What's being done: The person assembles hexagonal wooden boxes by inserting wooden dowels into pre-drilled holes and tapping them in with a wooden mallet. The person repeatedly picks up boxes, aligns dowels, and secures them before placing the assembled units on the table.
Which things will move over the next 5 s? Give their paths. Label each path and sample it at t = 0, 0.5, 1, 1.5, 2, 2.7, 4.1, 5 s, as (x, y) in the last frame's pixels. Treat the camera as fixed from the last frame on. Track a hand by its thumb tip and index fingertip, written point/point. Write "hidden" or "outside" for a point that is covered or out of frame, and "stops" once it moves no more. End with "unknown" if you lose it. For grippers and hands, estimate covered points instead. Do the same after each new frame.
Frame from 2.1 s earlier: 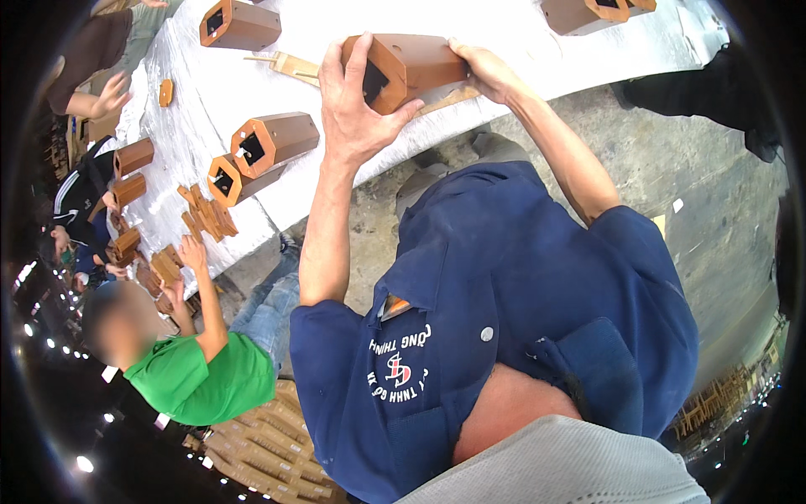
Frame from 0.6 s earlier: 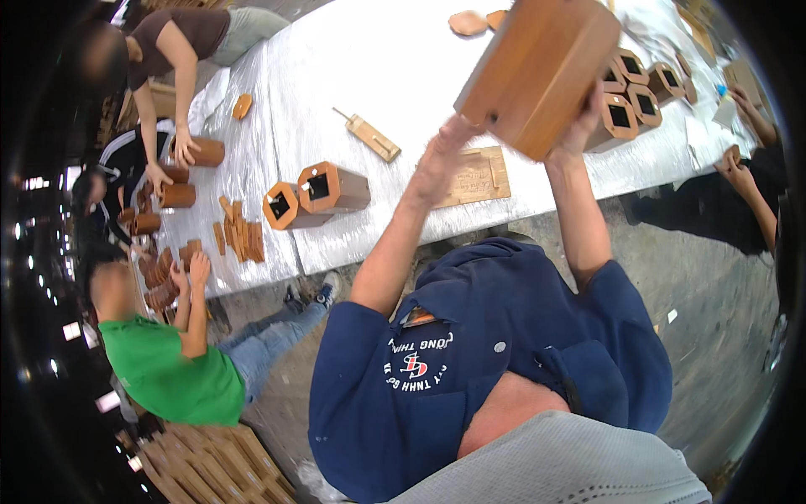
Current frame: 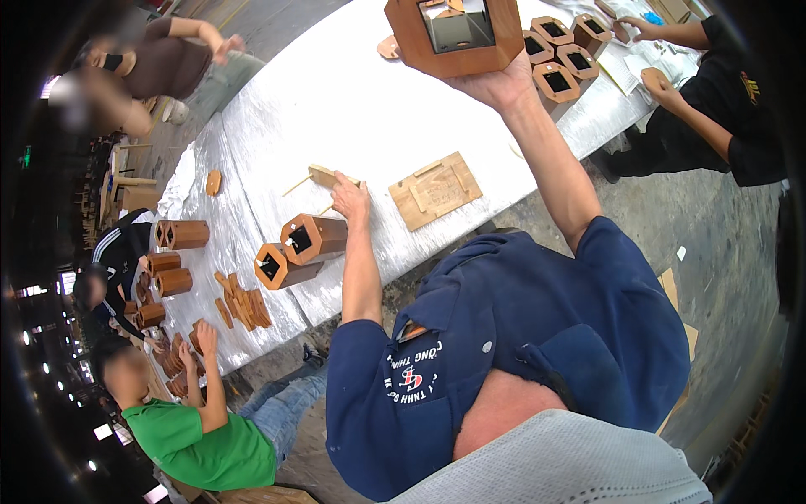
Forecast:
brown faceted hollow wooden box: (456, 28) (452, 27) (482, 43) (469, 59) (490, 33) (484, 82) (395, 111) (541, 52)
wooden block jig with two dowels: (332, 180) (373, 189) (373, 150) (171, 221) (266, 206) (269, 221) (318, 181) (231, 62)
left hand: (366, 183)/(336, 172) (401, 211)/(371, 194) (369, 164)/(352, 151) (219, 262)/(165, 167) (360, 153)/(274, 91) (397, 224)/(290, 171) (400, 208)/(305, 188) (264, 110)/(220, 87)
right hand: outside (506, 2)/outside (524, 13)/(450, 6) (513, 21)/(446, 11) (498, 37)/(465, 21) (495, 51)/(449, 33) (450, 168)/(388, 80) (595, 67)/(559, 46)

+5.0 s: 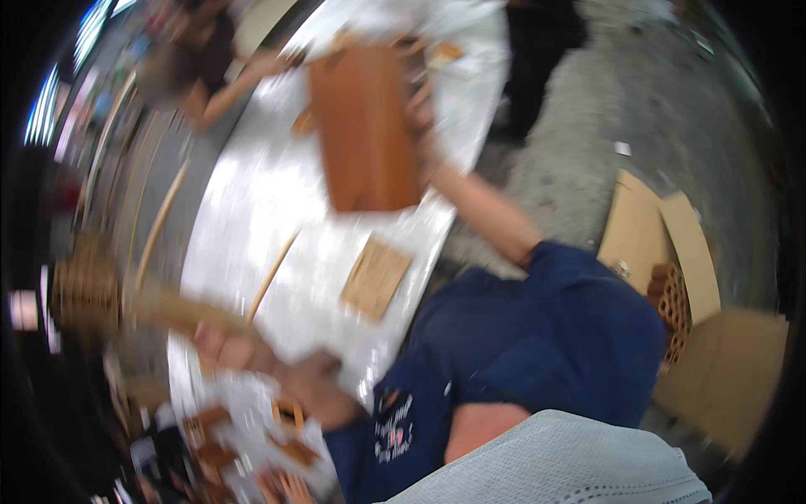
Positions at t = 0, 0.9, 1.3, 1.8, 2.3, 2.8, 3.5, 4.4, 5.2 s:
brown faceted hollow wooden box: (365, 126) (316, 193) (296, 238) (270, 285) (276, 314) (284, 313) (284, 333) (277, 357) (251, 300)
wooden block jig with two dowels: (157, 306) (284, 298) (287, 301) (271, 338) (286, 355) (289, 355) (298, 362) (304, 382) (288, 292)
left hand: (200, 332)/(162, 327) (346, 297)/(274, 321) (354, 301)/(284, 325) (319, 336)/(260, 334) (249, 307)/(239, 297) (262, 303)/(256, 290) (267, 326)/(256, 323) (271, 356)/(260, 346) (249, 364)/(222, 338)
right hand: (412, 104)/(378, 104) (392, 206)/(326, 154) (382, 264)/(307, 181) (359, 290)/(289, 190) (361, 302)/(275, 225) (358, 303)/(280, 227) (355, 315)/(281, 255) (342, 330)/(270, 284) (308, 252)/(269, 255)

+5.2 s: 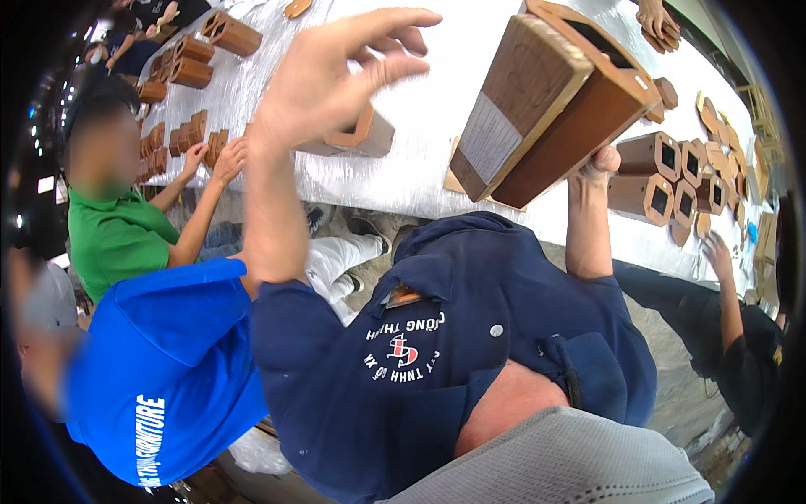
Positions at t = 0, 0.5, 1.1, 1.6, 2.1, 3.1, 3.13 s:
brown faceted hollow wooden box: (586, 107) (587, 103) (603, 63) (569, 35) outside (434, 5) (434, 5)
wooden block jig with two dowels: (516, 107) (443, 75) (425, 144) (430, 151) (441, 179) (423, 146) (424, 145)
left hand: (411, 76)/(439, 25) (454, 137)/(399, 61) (425, 186)/(391, 138) (431, 175)/(412, 140) (437, 199)/(426, 183) (428, 161)/(417, 159) (433, 156)/(420, 154)
right hand: (594, 148)/(551, 75) (611, 111)/(568, 61) (599, 49)/(548, 33) (587, 40)/(537, 27) outside (625, 196)/(640, 193) (637, 207)/(652, 206)

